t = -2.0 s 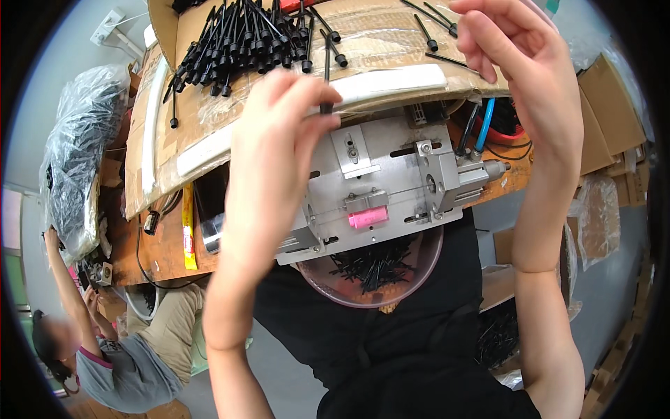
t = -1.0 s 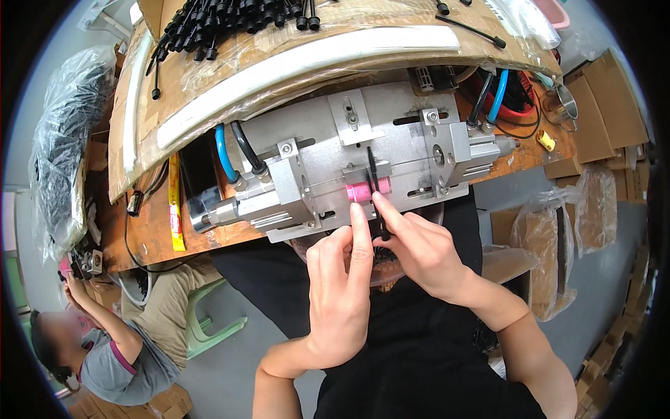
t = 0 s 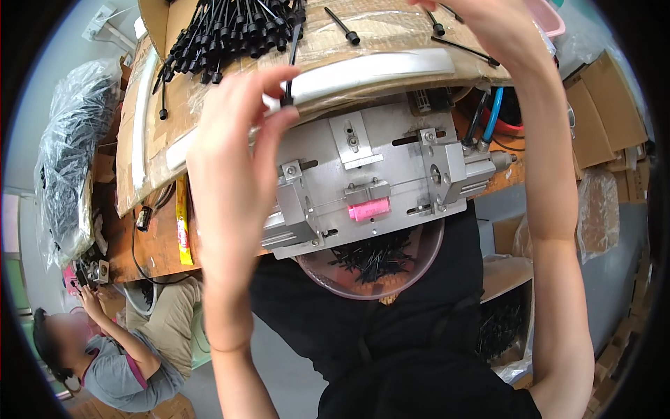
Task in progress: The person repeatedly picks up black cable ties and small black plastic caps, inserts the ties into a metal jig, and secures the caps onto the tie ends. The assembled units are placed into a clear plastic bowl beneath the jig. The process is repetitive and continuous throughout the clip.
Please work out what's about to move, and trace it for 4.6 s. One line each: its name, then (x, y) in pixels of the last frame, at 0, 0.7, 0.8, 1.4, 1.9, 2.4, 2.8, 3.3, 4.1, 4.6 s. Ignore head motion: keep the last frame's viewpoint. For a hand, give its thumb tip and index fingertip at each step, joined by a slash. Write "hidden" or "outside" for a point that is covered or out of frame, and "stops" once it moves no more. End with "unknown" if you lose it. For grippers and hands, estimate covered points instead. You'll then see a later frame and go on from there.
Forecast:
black cable tie: (292, 65) (365, 193) (370, 194) hidden hidden hidden hidden hidden hidden hidden
black cable tie: hidden (436, 182) (401, 197) (359, 207) hidden hidden hidden hidden hidden hidden
black cable tie: hidden hidden hidden (288, 43) (308, 49) (376, 163) (395, 179) (367, 192) hidden hidden
left hand: (285, 124)/(291, 76) (368, 261)/(368, 206) (371, 267)/(369, 210) (335, 244)/(342, 184) (287, 73)/(290, 62) (363, 228)/(372, 178) (376, 251)/(390, 200) (370, 258)/(371, 204) (278, 35)/(279, 26) (288, 58)/(300, 40)
right hand: outside (423, 223)/(431, 181) (405, 247)/(406, 202) (386, 193)/(364, 143) outside (390, 113)/(373, 103) (403, 150)/(391, 141) (429, 161)/(410, 140) (308, 16)/(306, 12) outside

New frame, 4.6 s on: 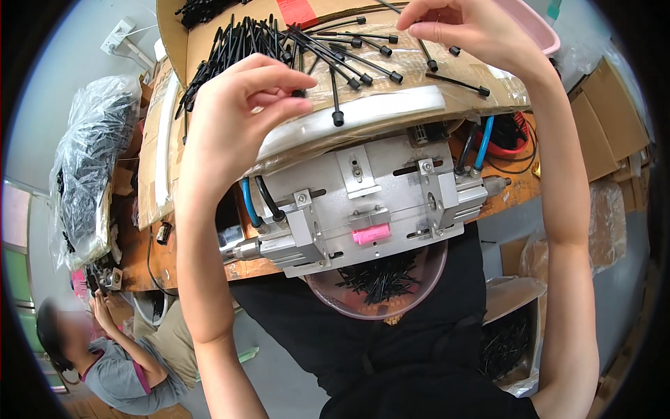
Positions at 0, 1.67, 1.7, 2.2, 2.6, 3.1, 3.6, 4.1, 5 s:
black cable tie: (393, 7) (373, 223) (377, 221) hidden hidden hidden hidden hidden hidden
black cable tie: hidden (294, 104) (302, 121) (370, 214) (366, 248) hidden hidden hidden hidden
black cable tie: hidden hidden hidden hidden hidden (314, 110) (348, 227) (329, 247) (325, 229)
black cable tie: hidden hidden hidden hidden hidden hidden (417, 114) (375, 222) hidden
left hand: (300, 98)/(310, 81) (319, 151)/(316, 136) (322, 178)/(320, 154) (376, 277)/(375, 227) (317, 142)/(319, 109) (303, 155)/(299, 135) (361, 273)/(348, 227) (348, 277)/(319, 234) (349, 276)/(326, 225)
right hand: (410, 32)/(403, 25) (385, 272)/(372, 234) (386, 272)/(375, 234) (414, 266)/(419, 227) (380, 82)/(384, 65) (381, 18)/(383, 11) (421, 189)/(418, 147) (385, 269)/(376, 232) (307, 23)/(312, 21)

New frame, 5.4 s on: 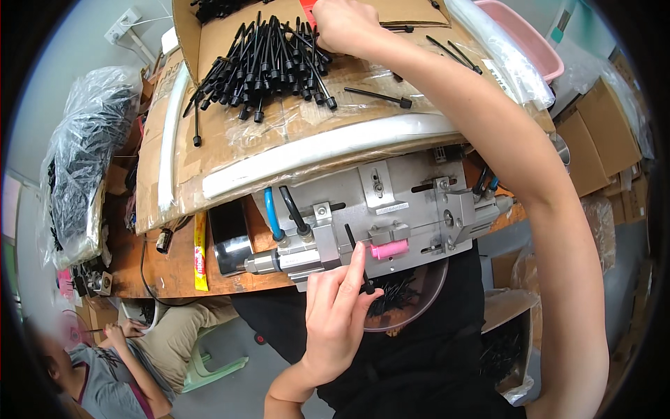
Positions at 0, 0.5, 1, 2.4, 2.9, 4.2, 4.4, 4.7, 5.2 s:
black cable tie: (353, 243) (361, 245) (359, 246) (428, 319) (389, 232) hidden hidden hidden hidden
black cable tie: hidden hidden hidden hidden hidden (324, 117) (329, 99) (316, 132) (387, 230)
black cable tie: hidden hidden hidden hidden hidden hidden (413, 14) (445, 36) (523, 112)
left hand: (370, 293)/(361, 243) (373, 297)/(369, 247) (373, 299)/(369, 249) (418, 354)/(434, 299) (389, 285)/(394, 242) (328, 138)/(331, 116) (328, 126)/(332, 106) (316, 190)/(327, 164) (382, 287)/(390, 242)
right hand: (319, 28)/(324, 25) (363, 38)/(372, 31) (354, 64)/(359, 61) (444, 277)/(444, 269) (453, 239)/(453, 224) (429, 49)/(426, 45) (430, 27)/(430, 22) (443, 27)/(439, 22) (554, 136)/(526, 109)

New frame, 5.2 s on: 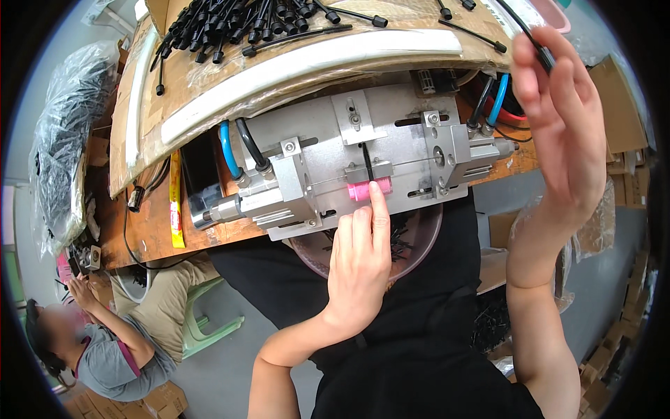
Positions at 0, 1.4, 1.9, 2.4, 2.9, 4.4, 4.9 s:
black cable tie: (296, 38) (309, 32) (362, 172) hidden hidden hidden hidden
black cable tie: hidden hidden hidden (471, 83) (373, 182) hidden hidden
left hand: (365, 236)/(371, 182) (264, 64)/(273, 55) (363, 241)/(368, 189) (369, 236)/(368, 185) (349, 252)/(344, 199) outside (381, 21)/(391, 10)
right hand: (565, 60)/(528, 28) (329, 16)/outside outside (455, 165)/(464, 115) (385, 234)/(374, 192) outside (511, 30)/(510, 22)

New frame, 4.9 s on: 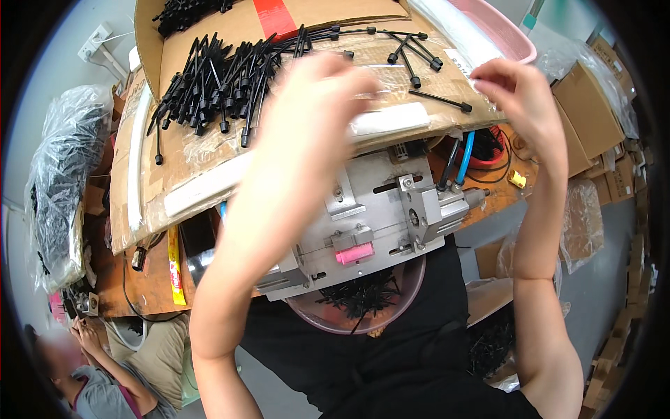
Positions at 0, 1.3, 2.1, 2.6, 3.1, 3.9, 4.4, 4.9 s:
black cable tie: hidden (378, 237) (354, 231) hidden hidden hidden hidden hidden
black cable tie: hidden hidden hidden hidden (246, 114) (347, 234) hidden hidden
black cable tie: hidden hidden hidden hidden hidden (464, 146) (353, 240) hidden
left hand: (352, 100)/(361, 88) (360, 294)/(375, 266) (362, 286)/(360, 243) (257, 143)/(256, 125) (229, 153)/(230, 116) (355, 292)/(353, 246) (341, 310)/(330, 264) (265, 119)/(266, 105)
right hand: (474, 81)/(473, 72) (381, 206)/(377, 199) (427, 202)/(415, 198) (297, 76)/(306, 61) (349, 16)/(350, 28) (445, 221)/(453, 188) (367, 288)/(354, 251) (396, 91)/(385, 70)

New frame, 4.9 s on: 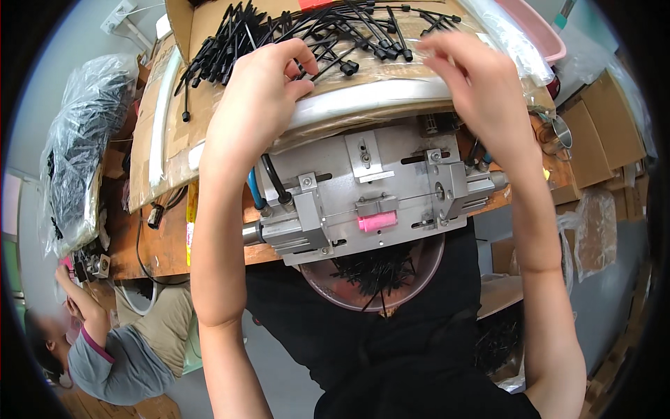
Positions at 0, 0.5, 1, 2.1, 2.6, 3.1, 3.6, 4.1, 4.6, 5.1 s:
black cable tie: (299, 67) (273, 85) (300, 62) (378, 201) hidden hidden hidden hidden hidden hidden
black cable tie: hidden hidden hidden (515, 129) (382, 218) (379, 217) (379, 217) (379, 217) hidden hidden
black cable tie: hidden hidden hidden hidden hidden (274, 39) (290, 81) (295, 94) (372, 201) (380, 186)
black cable tie: hidden hidden hidden hidden hidden hidden hidden hidden (504, 60) (436, 209)
left hand: (301, 82)/(303, 69) (297, 136)/(276, 72) (322, 174)/(307, 95) (385, 258)/(386, 214) (295, 89)/(303, 72) (280, 65)/(280, 55) (290, 140)/(292, 111) (282, 169)/(296, 122) (372, 264)/(377, 218) (363, 246)/(375, 190)
right hand: (432, 66)/(422, 45) outside outside (504, 191)/(516, 165) (396, 262)/(387, 223) (407, 231)/(398, 197) (329, 44)/(322, 41) outside (541, 86)/(514, 65) (426, 244)/(435, 200)

